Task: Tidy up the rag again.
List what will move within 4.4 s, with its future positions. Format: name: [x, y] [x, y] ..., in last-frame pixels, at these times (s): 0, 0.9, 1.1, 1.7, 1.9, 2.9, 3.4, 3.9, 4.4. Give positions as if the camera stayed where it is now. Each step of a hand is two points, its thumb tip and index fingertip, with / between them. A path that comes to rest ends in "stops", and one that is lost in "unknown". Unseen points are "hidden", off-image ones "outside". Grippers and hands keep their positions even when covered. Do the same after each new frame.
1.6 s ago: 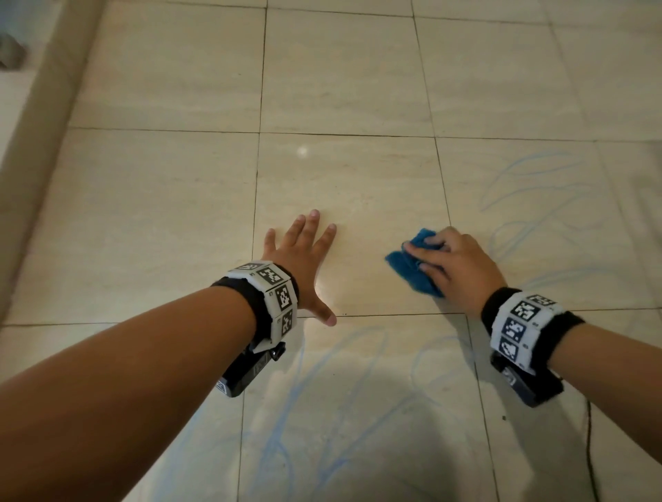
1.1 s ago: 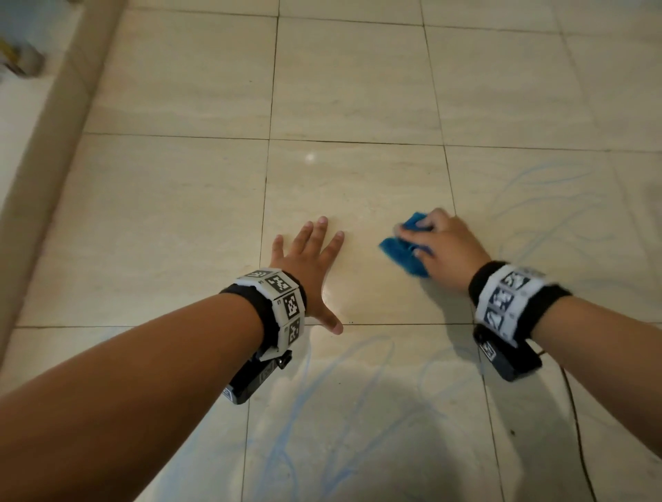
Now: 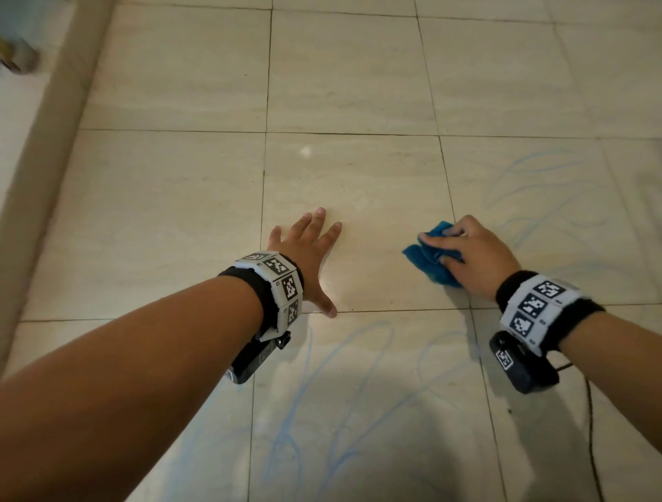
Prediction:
blue rag: [434, 256] [344, 197] [322, 205] [321, 214] [317, 203] [317, 217] [317, 219] [317, 192] [349, 196]
left hand: [332, 314]/[337, 221] [330, 192]/[322, 159] [317, 181]/[316, 154] [286, 174]/[290, 185] [292, 166]/[298, 174] [286, 213]/[284, 215] [287, 199]/[305, 185] [316, 196]/[310, 175] [293, 207]/[290, 166]
right hand: [442, 260]/[420, 238] [340, 169]/[332, 171] [329, 172]/[320, 172] [343, 178]/[337, 185] [338, 194]/[319, 179] [348, 175]/[328, 156] [314, 216]/[316, 190] [322, 197]/[310, 168] [346, 196]/[337, 177]

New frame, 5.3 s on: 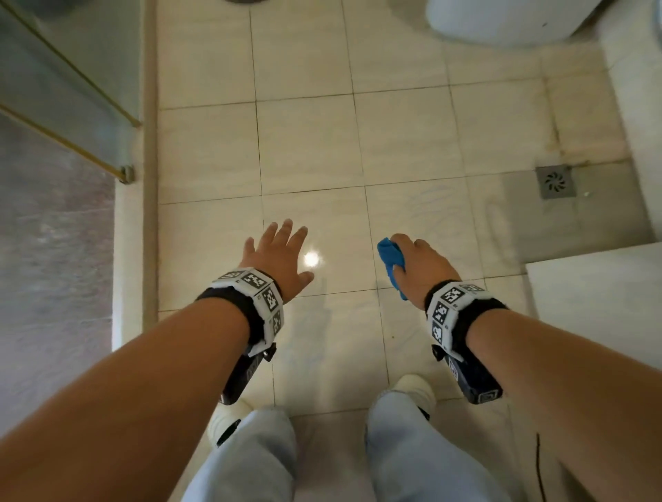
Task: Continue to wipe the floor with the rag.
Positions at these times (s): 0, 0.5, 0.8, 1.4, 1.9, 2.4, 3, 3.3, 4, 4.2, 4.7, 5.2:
blue rag: [391, 261] [437, 234] [422, 223] [398, 208] [389, 198] [368, 191] [370, 186] [400, 194] [405, 192] [401, 197] [406, 192] [397, 206]
left hand: [313, 270]/[303, 222] [375, 234]/[364, 185] [371, 220]/[363, 179] [368, 225]/[361, 193] [369, 239]/[363, 190] [370, 238]/[353, 188] [370, 238]/[354, 188] [370, 237]/[354, 187] [380, 238]/[376, 187] stops
right hand: [396, 263]/[393, 238] [447, 235]/[432, 205] [432, 223]/[420, 198] [402, 208]/[393, 196] [393, 200]/[386, 188] [376, 194]/[366, 181] [376, 191]/[364, 179] [407, 205]/[396, 187] [410, 202]/[401, 187] [413, 203]/[399, 190] [407, 194]/[403, 184] [405, 213]/[396, 204]

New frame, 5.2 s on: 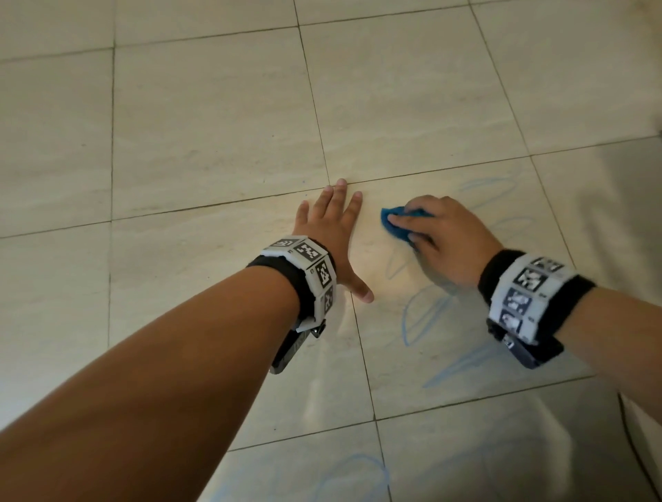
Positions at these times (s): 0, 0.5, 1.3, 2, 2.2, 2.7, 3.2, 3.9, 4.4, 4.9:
blue rag: [401, 224] [462, 179] [446, 203] [480, 181] [454, 204] [431, 209] [386, 270] [394, 268] [394, 302] [427, 257]
left hand: [370, 298]/[356, 190] [370, 298]/[357, 188] [371, 298]/[357, 189] [372, 299]/[357, 189] [370, 298]/[357, 189] [367, 317]/[349, 209] [365, 319]/[348, 208] [364, 319]/[349, 208] [380, 351]/[374, 232] [380, 351]/[375, 232]
right hand: [418, 237]/[397, 219] [468, 192]/[462, 179] [466, 208]/[438, 190] [495, 194]/[474, 174] [474, 211]/[448, 195] [447, 226]/[425, 200] [405, 284]/[374, 271] [414, 285]/[380, 269] [422, 313]/[389, 302] [441, 271]/[414, 253]

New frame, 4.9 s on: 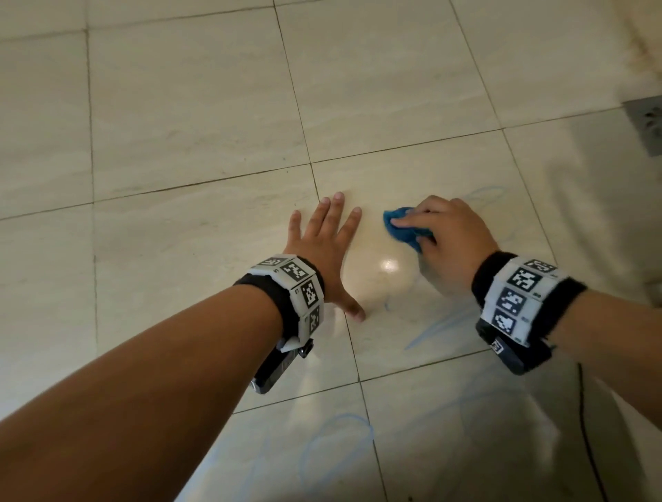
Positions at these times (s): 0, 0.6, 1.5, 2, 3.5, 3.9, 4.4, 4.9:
blue rag: [405, 228] [385, 322] [423, 228] [438, 188] [450, 196] [454, 205] [506, 179] [475, 198]
left hand: [363, 318]/[355, 205] [361, 317]/[355, 206] [371, 287]/[357, 200] [396, 269]/[381, 173] stops
right hand: [419, 241]/[393, 225] [409, 345]/[375, 336] [439, 232]/[416, 209] [452, 209]/[427, 176] [450, 210]/[439, 189] [460, 208]/[447, 190] [518, 190]/[500, 169] [485, 212]/[466, 190]

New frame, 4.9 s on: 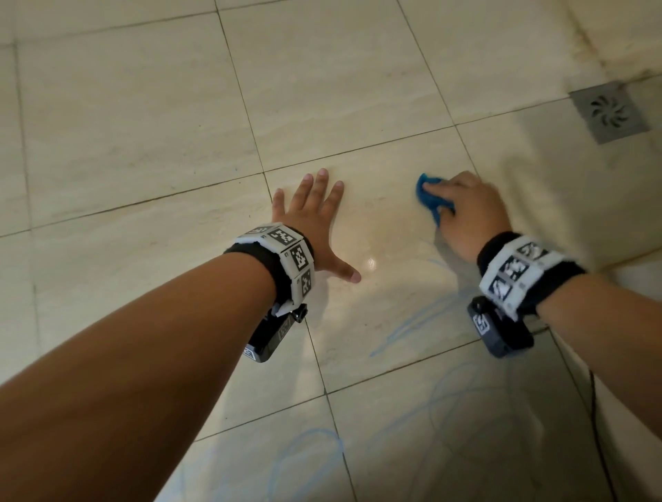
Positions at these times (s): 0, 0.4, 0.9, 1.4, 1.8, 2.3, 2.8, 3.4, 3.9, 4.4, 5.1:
blue rag: [432, 197] [463, 200] [451, 210] [420, 247] [434, 236] [401, 268] [417, 281] [482, 257] [460, 280] [472, 285] [421, 313]
left hand: [359, 279]/[337, 179] [362, 289]/[353, 185] [358, 304]/[352, 204] [358, 305]/[349, 205] [370, 338]/[363, 226] [356, 352]/[361, 238] [356, 353]/[361, 240] [355, 352]/[360, 241] [354, 351]/[359, 240] [355, 353]/[361, 241] [346, 355]/[357, 245]
right hand: [443, 210]/[424, 189] [473, 212]/[460, 190] [462, 222]/[446, 200] [431, 260]/[409, 237] [443, 253]/[427, 225] [416, 281]/[391, 259] [435, 290]/[413, 266] [487, 275]/[477, 244] [467, 297]/[454, 264] [490, 302]/[468, 270] [439, 327]/[412, 297]

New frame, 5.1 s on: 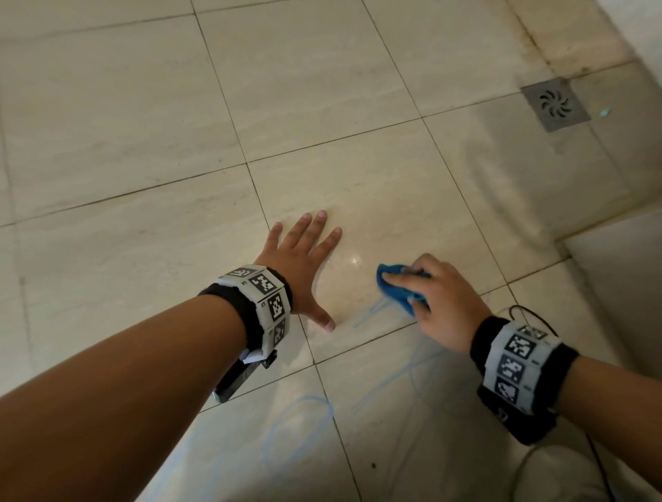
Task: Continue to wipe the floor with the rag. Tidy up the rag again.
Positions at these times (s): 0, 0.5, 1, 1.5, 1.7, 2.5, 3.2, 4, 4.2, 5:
blue rag: [399, 287] [409, 252] [361, 299] [353, 308] [399, 211] [380, 245] [462, 247] [389, 284] [376, 261] [301, 205]
left hand: [332, 328]/[338, 227] [324, 331]/[334, 228] [324, 330]/[334, 228] [336, 294]/[325, 201] [339, 280]/[321, 183] [340, 286]/[319, 189] [340, 292]/[320, 190] [338, 305]/[333, 209] [328, 267]/[322, 192] [287, 205]/[269, 210]
right hand: [416, 297]/[390, 272] [419, 264]/[398, 238] [375, 318]/[346, 296] [376, 320]/[346, 308] [406, 224]/[389, 199] [402, 249]/[372, 235] [468, 262]/[458, 231] [402, 300]/[378, 270] [379, 257]/[368, 231] [329, 165]/[319, 170]

